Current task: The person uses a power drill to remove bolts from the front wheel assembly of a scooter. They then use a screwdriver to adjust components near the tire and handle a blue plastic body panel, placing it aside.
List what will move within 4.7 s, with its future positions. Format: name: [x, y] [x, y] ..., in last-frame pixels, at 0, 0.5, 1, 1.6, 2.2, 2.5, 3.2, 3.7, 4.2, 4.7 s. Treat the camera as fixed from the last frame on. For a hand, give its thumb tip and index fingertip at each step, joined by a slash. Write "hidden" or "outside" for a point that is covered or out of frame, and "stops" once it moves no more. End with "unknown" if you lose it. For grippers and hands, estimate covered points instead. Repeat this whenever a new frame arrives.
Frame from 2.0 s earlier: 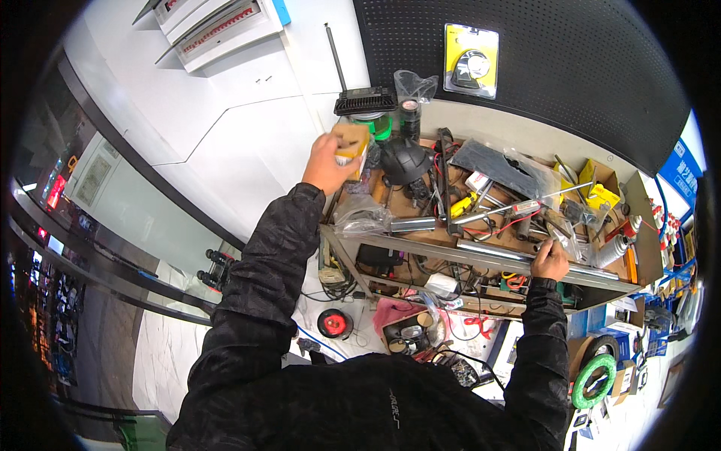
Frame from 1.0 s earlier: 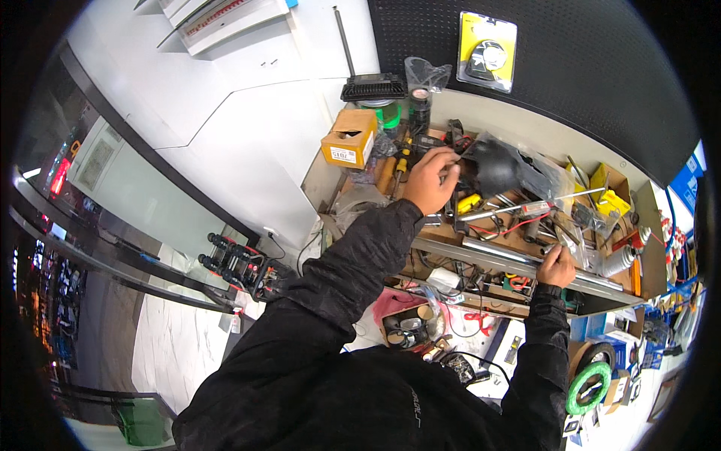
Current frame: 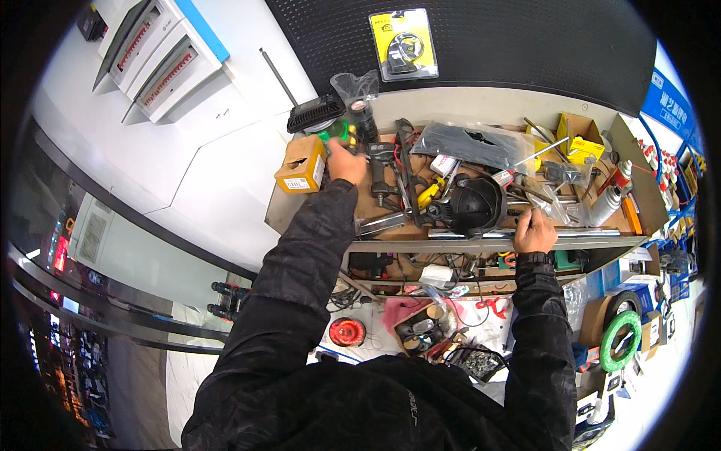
yellow corded soldering iron: [351, 144] [349, 206] [549, 387] [601, 450] outside outside outside hidden hidden hidden
left hand: [360, 154]/[341, 142] [363, 219]/[363, 175] [532, 402]/[546, 365] [572, 440]/[592, 413] [543, 440]/[556, 429] [541, 447]/[550, 442] unknown
right hand: [528, 210]/[529, 220] [517, 201]/[527, 212] [545, 400]/[552, 371] unknown

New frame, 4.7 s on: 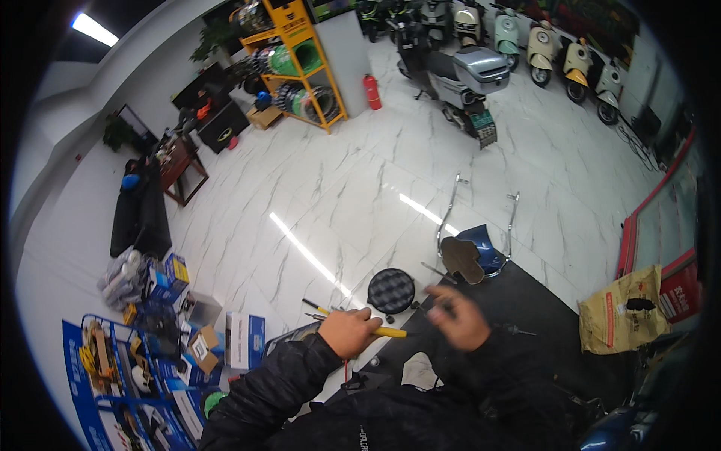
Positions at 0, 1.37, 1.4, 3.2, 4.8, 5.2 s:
yellow corded soldering iron: [383, 331] hidden hidden [613, 142] hidden [586, 95]
left hand: [375, 337]/[375, 325] [458, 252]/[460, 243] [462, 250]/[464, 240] [611, 133]/[608, 137] [586, 102]/[582, 102] [588, 97]/[585, 98]
right hand: [436, 310]/[433, 294] [631, 327]/[627, 334] [631, 328]/[627, 335] [646, 186]/[643, 190] [638, 168]/[639, 173] [636, 143]/[635, 145]

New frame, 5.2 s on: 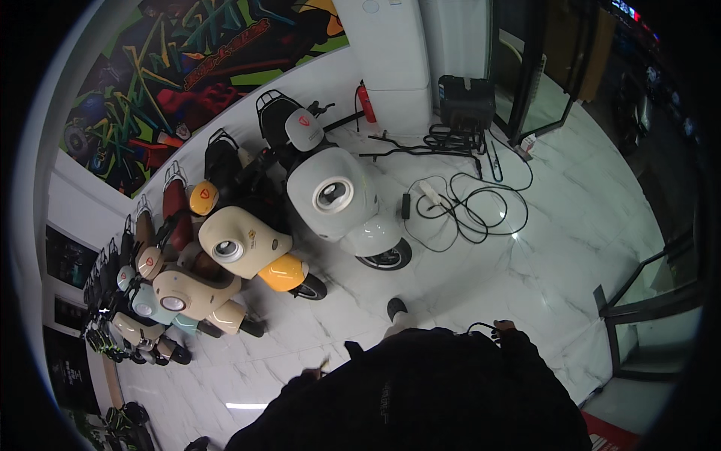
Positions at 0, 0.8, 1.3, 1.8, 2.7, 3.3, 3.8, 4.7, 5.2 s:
yellow corded soldering iron: [323, 365] [334, 367] hidden hidden [451, 291] [501, 275] [536, 257] [595, 335] [591, 356]
white power strip with black cable: [429, 193] [429, 193] [430, 197] [430, 198] [579, 164] [520, 154] [564, 147] [509, 250] [439, 336]
left hand: [331, 371]/[329, 375] [333, 375]/[327, 381] [418, 358]/[421, 374] [460, 338]/[469, 352] [459, 299]/[464, 307] [502, 267]/[504, 278] [545, 265]/[541, 276] [598, 338]/[597, 338] [593, 361]/[595, 354]
right hand: [493, 320]/[491, 329] [461, 251]/[468, 256] [439, 218]/[447, 215] [436, 219]/[445, 212] [577, 176]/[591, 183] [529, 161]/[530, 167] [565, 155]/[575, 165] [527, 233]/[520, 224] [451, 335]/[450, 318]

